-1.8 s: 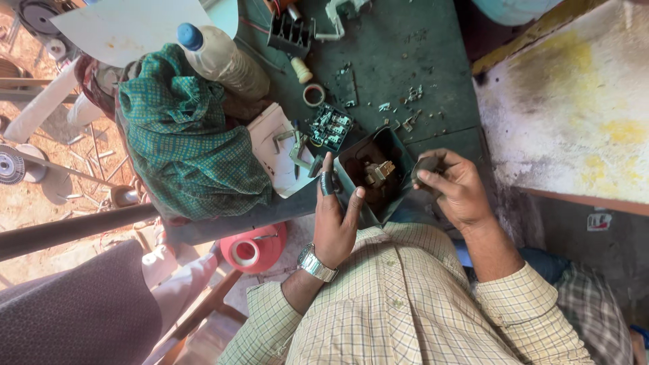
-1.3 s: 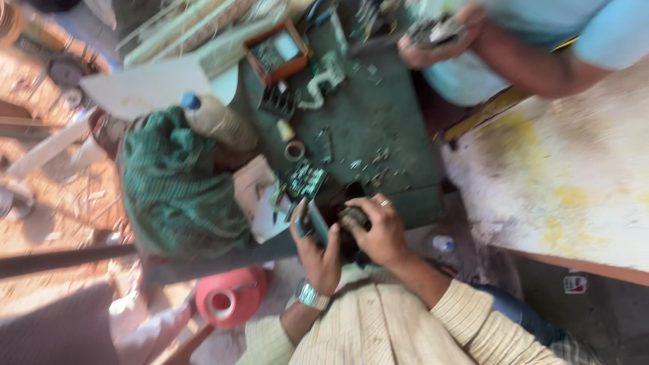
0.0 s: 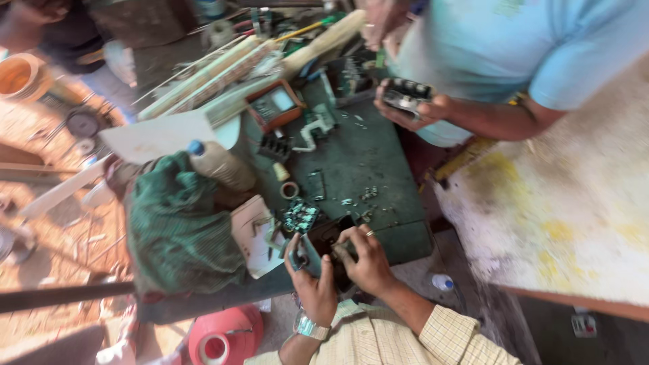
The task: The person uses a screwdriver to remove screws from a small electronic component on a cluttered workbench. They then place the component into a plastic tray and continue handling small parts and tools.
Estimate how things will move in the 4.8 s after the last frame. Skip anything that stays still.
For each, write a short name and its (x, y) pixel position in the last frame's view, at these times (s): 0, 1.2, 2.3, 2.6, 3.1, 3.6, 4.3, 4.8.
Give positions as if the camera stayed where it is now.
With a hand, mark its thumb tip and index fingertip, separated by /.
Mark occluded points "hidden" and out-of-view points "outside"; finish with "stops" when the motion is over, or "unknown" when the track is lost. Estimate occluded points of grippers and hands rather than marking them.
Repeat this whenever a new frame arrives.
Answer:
small dark piece of sandpaper: (345, 249) (345, 237) (348, 243) (349, 240) (353, 249) (351, 246) (349, 242) (379, 218)
right hand: (337, 246)/(342, 239) (337, 239)/(341, 229) (336, 243)/(345, 239) (337, 241)/(346, 236) (338, 243)/(345, 239) (337, 245)/(342, 237) (337, 244)/(343, 239) (370, 211)/(372, 207)

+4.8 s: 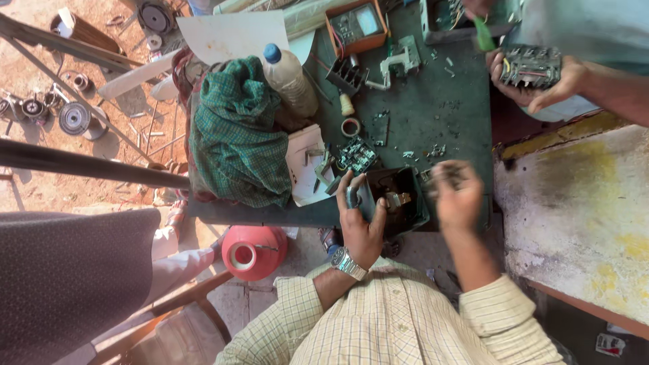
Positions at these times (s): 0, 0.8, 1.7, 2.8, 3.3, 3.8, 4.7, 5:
blue-grey metal box housing: (390, 201) (390, 197) (388, 195) (391, 191) (389, 184) stops
small dark piece of sandpaper: (443, 178) (407, 207) (405, 196) hidden (414, 182) stops
left hand: (381, 199)/(365, 176) (384, 197)/(369, 171) (388, 201)/(372, 171) (389, 200)/(368, 168) (394, 197)/(372, 166) (395, 197)/(375, 169) stops
right hand: (435, 168)/(439, 165) (395, 200)/(396, 191) (394, 195)/(403, 165) (397, 191)/(407, 164) (402, 186)/(414, 164) (393, 175)/(411, 158) (402, 184)/(410, 166) (401, 183)/(410, 161)

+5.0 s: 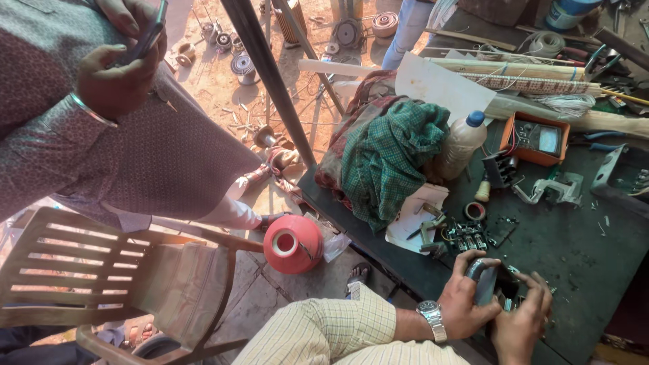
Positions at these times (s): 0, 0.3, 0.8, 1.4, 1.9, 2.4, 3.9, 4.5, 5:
small dark piece of sandpaper: (509, 302) (507, 304) (509, 306) (506, 311) (505, 308) (504, 306) (497, 307) stops
right hand: (496, 294)/(520, 282) (493, 295)/(509, 288) (493, 303)/(503, 290) (491, 304)/(496, 298) (492, 300)/(499, 294) (493, 298)/(500, 290) (484, 304)/(495, 292) stops

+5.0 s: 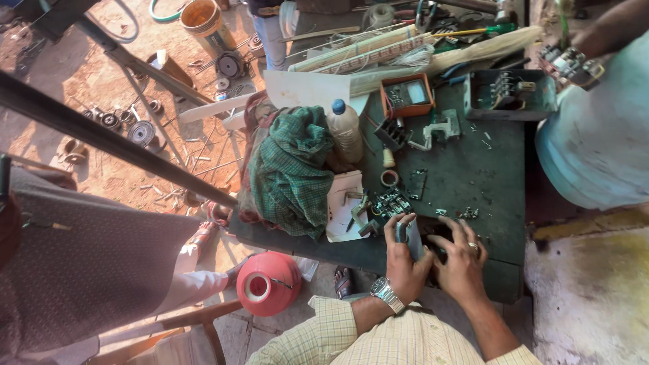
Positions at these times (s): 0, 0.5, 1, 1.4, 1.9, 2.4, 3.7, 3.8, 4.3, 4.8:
small dark piece of sandpaper: (438, 249) (439, 249) (479, 244) (470, 259) (441, 256) (439, 247) (437, 249) (439, 251) (443, 249) (448, 248)
left hand: (428, 253)/(416, 220) (429, 251)/(422, 228) (414, 235)/(408, 216) (412, 236)/(404, 215) (427, 237)/(414, 212) (427, 244)/(413, 215) (421, 247)/(424, 220) (422, 248)/(424, 220) (425, 248)/(428, 221) (430, 248)/(432, 220)
right hand: (428, 252)/(429, 237) (431, 250)/(431, 235) (464, 235)/(466, 232) (465, 252)/(464, 245) (432, 255)/(434, 246) (429, 247)/(447, 226) (431, 252)/(442, 233) (430, 251)/(441, 236) (436, 253)/(445, 236) (438, 252)/(449, 233)

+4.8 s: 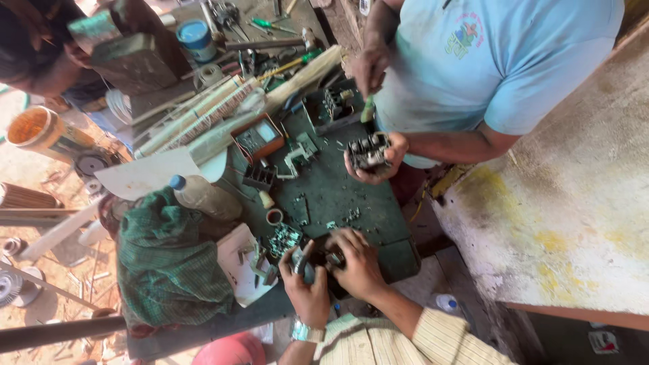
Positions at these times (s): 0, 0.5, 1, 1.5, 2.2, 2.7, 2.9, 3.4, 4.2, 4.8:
blue-grey metal box housing: (323, 264) (323, 262) (324, 259) (317, 266) (306, 258) (305, 263) (303, 260) (308, 260) stops
small dark piece of sandpaper: (336, 259) (337, 260) (334, 256) (322, 261) (318, 258) (321, 256) (319, 255) (322, 257) (328, 247) (330, 246)
left hand: (320, 268)/(310, 243) (322, 268)/(314, 244) (321, 265)/(313, 241) (303, 272)/(294, 251) (304, 269)/(293, 248) (301, 267)/(290, 247) (304, 267)/(290, 248) (302, 270)/(290, 247) (302, 261)/(288, 244) (303, 262)/(289, 243)
right hand: (331, 266)/(330, 246) (330, 263)/(330, 247) (332, 262)/(333, 243) (315, 268)/(321, 249) (312, 264)/(313, 248) (311, 260)/(319, 248) (310, 261)/(318, 248) (309, 261)/(319, 247) (315, 251)/(324, 239) (317, 251)/(326, 237)

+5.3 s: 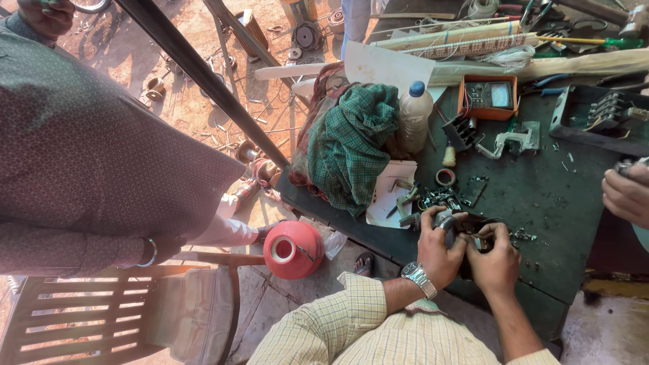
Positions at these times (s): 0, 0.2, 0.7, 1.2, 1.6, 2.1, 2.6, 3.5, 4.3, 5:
blue-grey metal box housing: (471, 242) (472, 242) (473, 243) (469, 241) (474, 240) (489, 240) (473, 232) (483, 234) stops
small dark piece of sandpaper: (483, 243) (482, 244) (484, 244) (479, 244) (480, 244) (498, 244) (489, 246) (493, 241) stops
left hand: (461, 236)/(463, 214) (460, 240)/(463, 214) (464, 238)/(465, 215) (463, 239)/(465, 216) (467, 238)/(468, 216) (492, 249)/(489, 218) (472, 244)/(473, 212) (480, 242)/(480, 213) stops
right hand: (466, 237)/(486, 234) (463, 240)/(480, 230) (467, 238)/(486, 235) (465, 243)/(479, 234) (467, 239)/(481, 232) (479, 239)/(494, 235) (476, 243)/(491, 231) (478, 230)/(493, 231) (477, 245)/(490, 229) (480, 239)/(503, 229)

